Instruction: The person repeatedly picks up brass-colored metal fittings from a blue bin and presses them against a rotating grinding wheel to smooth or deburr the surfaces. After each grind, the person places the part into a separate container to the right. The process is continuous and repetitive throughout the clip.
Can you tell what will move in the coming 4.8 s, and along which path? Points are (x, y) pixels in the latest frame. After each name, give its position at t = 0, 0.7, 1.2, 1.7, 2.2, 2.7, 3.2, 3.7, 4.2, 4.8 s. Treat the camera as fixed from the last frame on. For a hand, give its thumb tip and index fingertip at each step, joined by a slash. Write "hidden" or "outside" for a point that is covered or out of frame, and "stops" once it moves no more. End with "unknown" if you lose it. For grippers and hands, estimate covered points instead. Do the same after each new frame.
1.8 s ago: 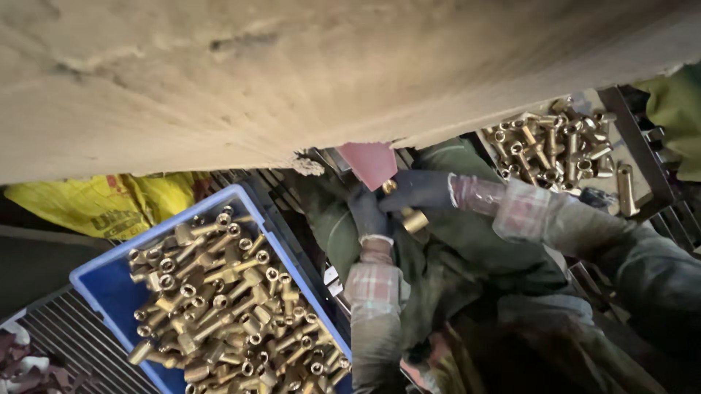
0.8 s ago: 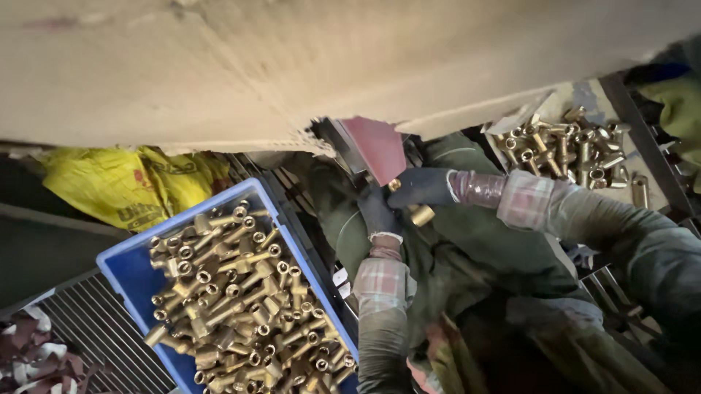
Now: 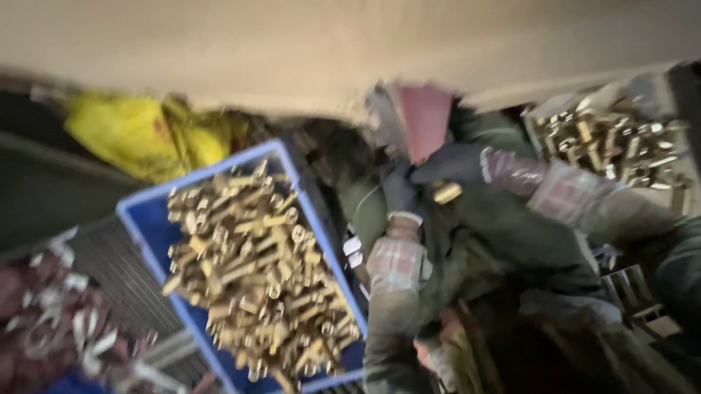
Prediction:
brass double-ended pipe fitting: (438, 186) (438, 242) (481, 172) (484, 179) (486, 186) (489, 193) (469, 153) (444, 119) (442, 131) (469, 202)
left hand: (404, 160)/(405, 163) (461, 266)/(431, 234) (448, 214)/(437, 190) (424, 155)/(428, 156) (428, 150)/(430, 155) (447, 227)/(437, 208) (437, 194)/(439, 186) (422, 154)/(425, 163) (423, 152)/(426, 159) (431, 226)/(423, 205)
right hand: (425, 184)/(409, 181) (455, 254)/(437, 224) (472, 188)/(462, 171) (433, 130)/(427, 115) (429, 123)/(428, 102) (490, 195)/(465, 193) (451, 163)/(452, 161) (432, 121)/(429, 107) (442, 126)/(434, 122) (452, 226)/(455, 212)

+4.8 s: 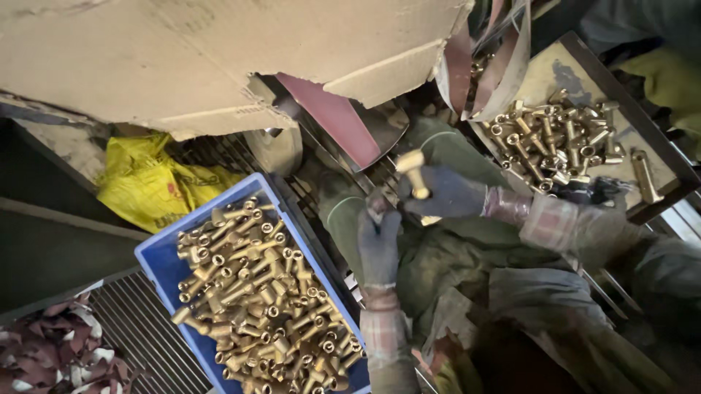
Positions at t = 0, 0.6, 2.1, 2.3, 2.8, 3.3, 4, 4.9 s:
brass double-ended pipe fitting: (418, 186) (400, 187) (395, 190) (394, 188) (392, 190) (392, 188) (393, 191) (438, 232)
left hand: (393, 214)/(386, 199) (383, 173)/(386, 175) (378, 179)/(377, 185) (377, 173)/(382, 177) (375, 179)/(379, 178) (370, 171)/(376, 170) (375, 176)/(382, 179) (398, 227)/(385, 212)
right hand: (409, 209)/(409, 197) (396, 199)/(400, 196) (392, 205)/(388, 195) (389, 201)/(392, 198) (392, 206)/(392, 200) (377, 192)/(385, 195) (390, 204)/(395, 200) (437, 234)/(434, 241)

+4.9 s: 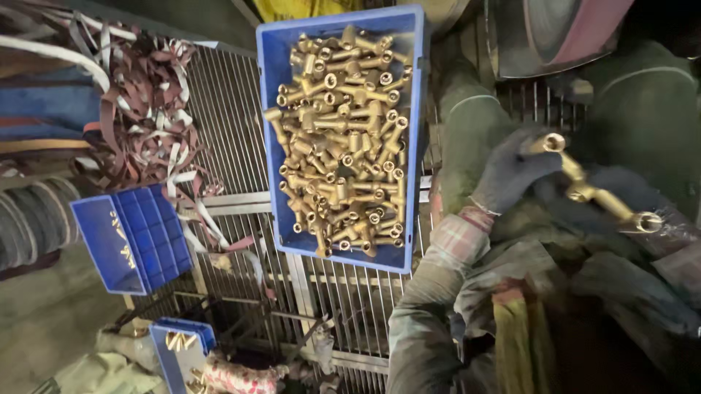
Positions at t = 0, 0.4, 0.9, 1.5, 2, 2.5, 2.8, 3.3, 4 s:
brass double-ended pipe fitting: (589, 190) (577, 142) (575, 109) (575, 122) (576, 99) (578, 123) (575, 113) (567, 122) (615, 130)
left hand: (558, 158)/(553, 134) (570, 117)/(580, 100) (558, 88)/(566, 89) (561, 90)/(565, 92) (552, 73)/(555, 81) (563, 93)/(558, 98) (563, 81)/(565, 84) (561, 97)/(559, 89) (570, 145)/(561, 129)
right hand: (576, 193)/(563, 197) (548, 151)/(552, 140) (559, 119)/(564, 124) (557, 132)/(564, 124) (564, 91)/(550, 94) (561, 134)/(569, 116) (554, 124)/(558, 121) (564, 122)/(560, 118) (601, 135)/(574, 130)

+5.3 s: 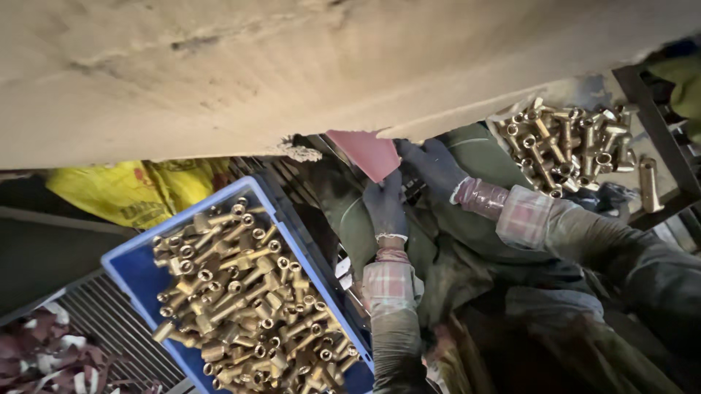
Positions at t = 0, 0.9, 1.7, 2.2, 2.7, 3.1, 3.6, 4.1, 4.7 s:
brass double-ended pipe fitting: hidden (441, 178) (451, 178) (457, 178) hidden hidden hidden hidden hidden
brass double-ended pipe fitting: hidden hidden hidden hidden hidden hidden (304, 303) (409, 343) (441, 261)
left hand: (394, 169)/(397, 169) (417, 223)/(414, 209) (395, 172)/(401, 180) (433, 222)/(414, 195) (457, 216)/(453, 204) (424, 224)/(429, 223) (333, 305)/(306, 296) (430, 361)/(395, 339) (397, 279)/(386, 264)
right hand: (401, 143)/(392, 145) (429, 191)/(421, 184) (397, 145)/(390, 132) (447, 199)/(436, 175) (575, 152)/(564, 147) (500, 169)/(499, 155) (448, 183)/(447, 174) (422, 335)/(389, 301) (441, 290)/(423, 265)

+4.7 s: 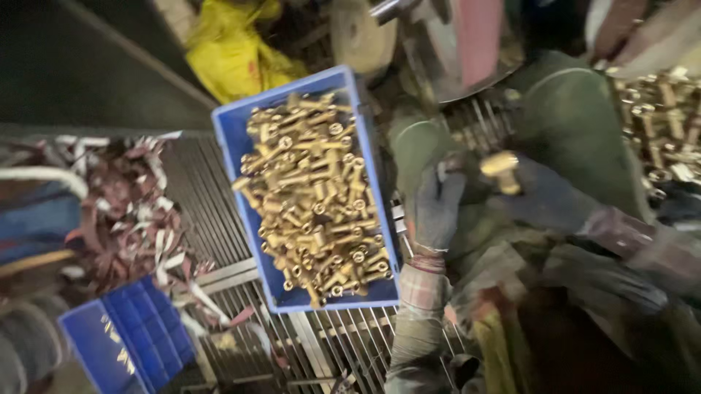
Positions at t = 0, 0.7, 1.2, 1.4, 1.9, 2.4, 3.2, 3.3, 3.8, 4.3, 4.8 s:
brass double-ended pipe fitting: (505, 177) (487, 135) (489, 130) (483, 129) (490, 134) (485, 125) (488, 128) stops
left hand: (455, 180)/(449, 167) (475, 110)/(479, 107) (472, 113)/(471, 117) (468, 111)/(468, 110) (465, 102)/(469, 104) (468, 106)/(469, 105) (470, 107)/(474, 112) (470, 108)/(471, 109) (471, 97)/(473, 105) (475, 106)/(471, 111) (471, 99)/(475, 103)
right hand: (495, 204)/(485, 179) (482, 147)/(484, 145) (482, 152)/(477, 141) (475, 145)/(481, 138) (469, 117)/(472, 116) (478, 141)/(481, 135) (481, 142)/(491, 139) (482, 142)/(490, 137) (475, 116)/(475, 115) (484, 142)/(482, 128) (473, 112)/(471, 109)

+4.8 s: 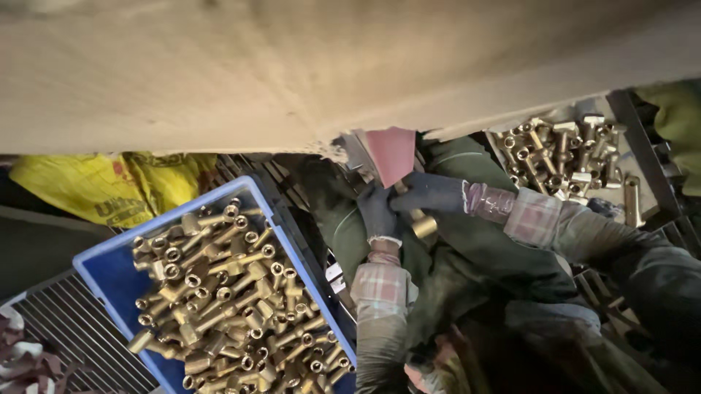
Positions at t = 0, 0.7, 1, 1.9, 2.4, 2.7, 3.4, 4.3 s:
brass double-ended pipe fitting: (412, 208) (450, 281) (434, 240) (410, 202) (416, 217) (407, 198) (410, 210) (456, 287)
left hand: (384, 181)/(389, 183) (426, 264)/(410, 244) (416, 234)/(413, 217) (389, 186)/(392, 184) (395, 198)/(398, 196) (380, 179)/(386, 178) (388, 192)/(394, 199) (451, 311)/(435, 264)
right hand: (394, 203)/(388, 194) (463, 298)/(446, 289) (426, 269)/(416, 251) (402, 220)/(406, 221) (410, 239)/(416, 232) (395, 209)/(384, 204) (407, 232)/(410, 227) (465, 309)/(456, 290)

